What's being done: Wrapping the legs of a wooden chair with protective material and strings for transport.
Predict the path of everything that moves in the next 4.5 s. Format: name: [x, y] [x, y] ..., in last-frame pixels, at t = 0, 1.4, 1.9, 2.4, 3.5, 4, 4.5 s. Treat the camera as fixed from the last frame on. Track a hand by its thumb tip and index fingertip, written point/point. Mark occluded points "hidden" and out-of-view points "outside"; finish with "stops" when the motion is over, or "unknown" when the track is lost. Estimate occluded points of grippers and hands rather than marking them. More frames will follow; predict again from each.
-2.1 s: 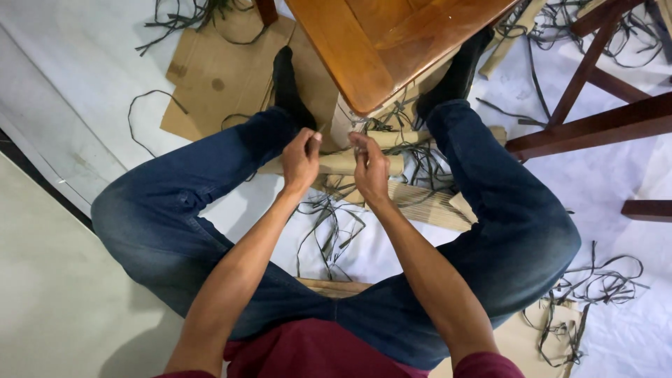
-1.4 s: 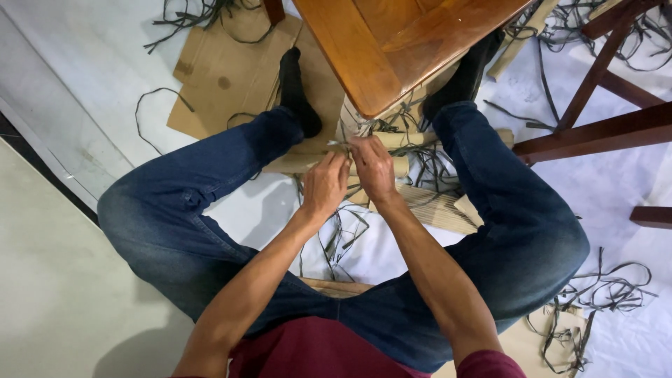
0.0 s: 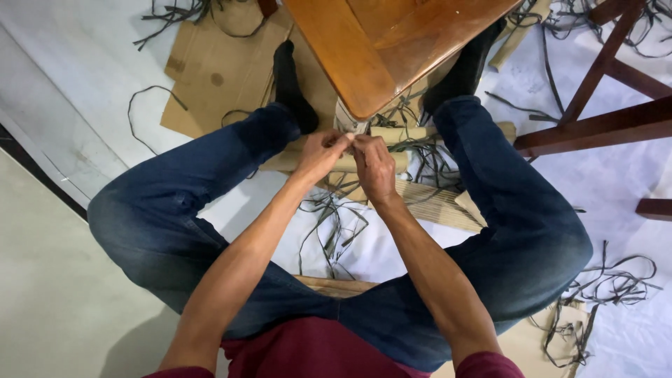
long rolled cardboard tube: [342, 163] [342, 163] [342, 163] [342, 163] [342, 163] [337, 159] [335, 175]
left hand: [351, 139]/[349, 145] [344, 126]/[336, 122] [348, 132]/[344, 129] [349, 136]/[346, 136] [341, 127]/[336, 125] [318, 173]/[317, 171] [321, 194]/[322, 190]
right hand: [354, 142]/[352, 143] [357, 131]/[354, 135] [354, 142]/[348, 145] [353, 138]/[350, 143] [367, 126]/[360, 133] [362, 197]/[360, 185] [364, 182]/[367, 182]

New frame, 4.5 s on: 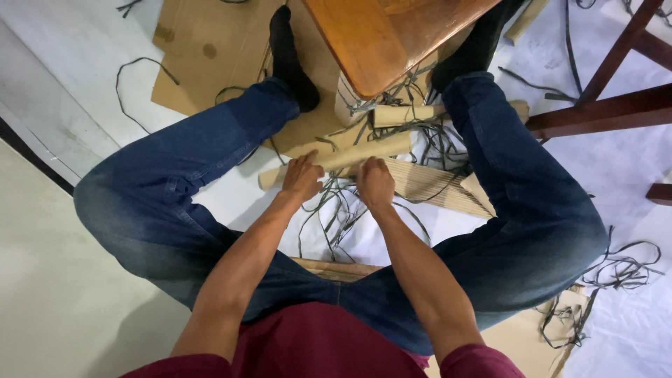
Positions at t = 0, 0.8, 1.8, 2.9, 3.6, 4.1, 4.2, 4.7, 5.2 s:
long rolled cardboard tube: [336, 160] [360, 216] [353, 214] stops
dark plastic tying string: hidden [408, 106] hidden [348, 134] [346, 136] [343, 128] stops
left hand: [321, 179]/[322, 174] [343, 207]/[341, 205] [331, 70]/[331, 62] [333, 140]/[333, 141] [345, 148]/[347, 147] [346, 144]/[345, 142] [343, 143]/[342, 144] [336, 134]/[338, 128] [339, 132]/[339, 126]
right hand: [366, 167]/[369, 167] [396, 126]/[398, 115] [398, 77]/[396, 72] [356, 133]/[356, 133] [351, 127]/[346, 123] [346, 127]/[339, 123] stops

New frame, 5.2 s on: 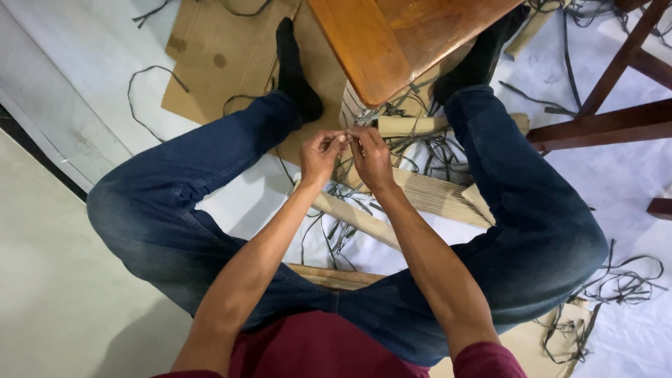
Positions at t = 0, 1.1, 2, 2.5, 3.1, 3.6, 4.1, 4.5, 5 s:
dark plastic tying string: [348, 136] [355, 137] [352, 134] [348, 133] [358, 127] [355, 126] [354, 126] [353, 138] [351, 136]
left hand: [345, 140]/[344, 134] [351, 132]/[351, 133] [340, 127]/[344, 133] [329, 126]/[332, 128] [322, 121]/[323, 123] [324, 116]/[326, 120] [349, 131]/[346, 127] [349, 132]/[348, 132] [347, 131]/[342, 131]
right hand: [350, 136]/[347, 132] [356, 139]/[355, 140] [359, 138]/[355, 139] [358, 139]/[353, 141] [383, 129]/[380, 131] [361, 130]/[363, 132] [359, 133]/[359, 138] [352, 140]/[348, 146] [354, 141]/[349, 145]

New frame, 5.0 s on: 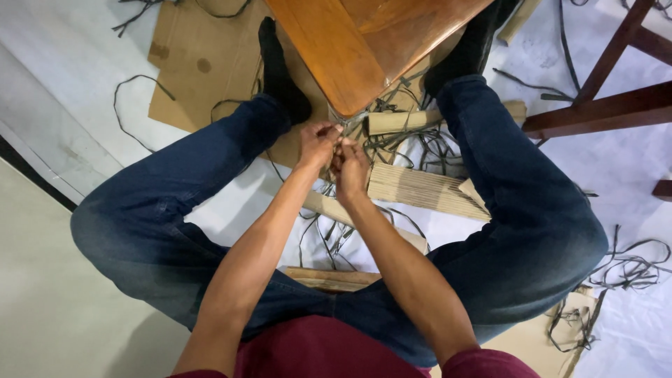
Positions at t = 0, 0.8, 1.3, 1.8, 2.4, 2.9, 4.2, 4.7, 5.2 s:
dark plastic tying string: hidden hidden hidden hidden [352, 154] [364, 152] [353, 146] [360, 167] [351, 160]
left hand: [340, 127]/[335, 127] [342, 129]/[340, 128] [342, 135]/[341, 129] [339, 129]/[335, 128] [314, 184]/[311, 173] [319, 182]/[308, 166] [332, 98]/[331, 96] [325, 95]/[326, 93] [310, 116]/[310, 111]
right hand: [346, 139]/[341, 142] [349, 131]/[345, 133] [349, 126]/[344, 132] [358, 124]/[353, 128] [361, 163]/[359, 158] [361, 163]/[364, 160] [374, 112]/[372, 115] [378, 111]/[379, 111] [371, 123]/[380, 116]

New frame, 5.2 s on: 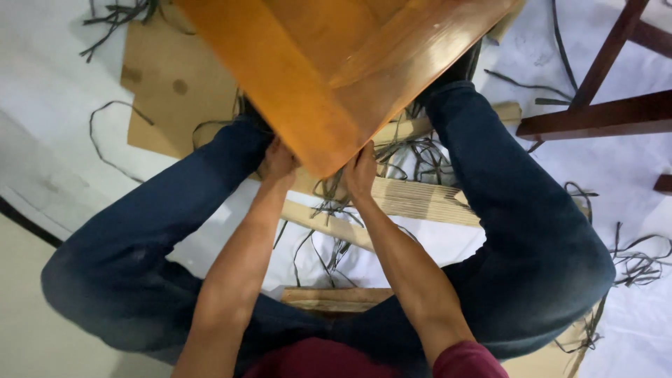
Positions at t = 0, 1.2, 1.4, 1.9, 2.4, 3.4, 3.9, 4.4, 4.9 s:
dark plastic tying string: [336, 182] [325, 175] [326, 171] [329, 166] [334, 168] [330, 177] stops
left hand: [290, 136]/[290, 130] [328, 188]/[329, 188] [322, 176]/[325, 172] [325, 163]/[325, 159] [331, 154]/[321, 170] [300, 143]/[300, 147] [324, 155]/[324, 153] stops
right hand: [354, 147]/[363, 136] [330, 173]/[325, 169] [330, 173]/[327, 171] [330, 173]/[328, 169] [334, 170]/[334, 166] [344, 160]/[351, 149] [340, 160]/[341, 152] [327, 167]/[325, 178] [335, 161]/[330, 169]

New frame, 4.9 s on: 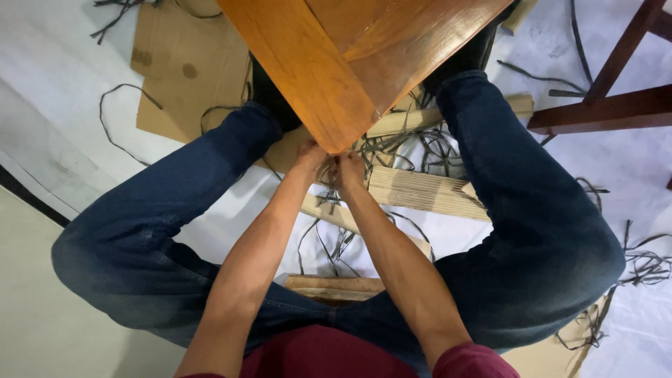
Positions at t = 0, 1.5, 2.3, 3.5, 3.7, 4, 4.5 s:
rolled cardboard tube: [415, 120] [415, 120] [438, 145] [441, 136] stops
dark plastic tying string: [335, 160] [353, 151] [348, 133] stops
dark plastic string piece: hidden [342, 200] [355, 217] [327, 195] [324, 197] [335, 212] [335, 212]
left hand: [331, 139]/[328, 141] [340, 164]/[333, 148] [355, 220]/[355, 210] [325, 187]/[327, 180] [323, 178]/[328, 186] [320, 181]/[321, 176] [320, 184]/[322, 180]
right hand: [341, 148]/[335, 155] [369, 148]/[369, 132] [376, 174]/[392, 166] [331, 207]/[330, 201] [324, 204]/[321, 201] [350, 186]/[353, 184] [377, 187]/[382, 185]

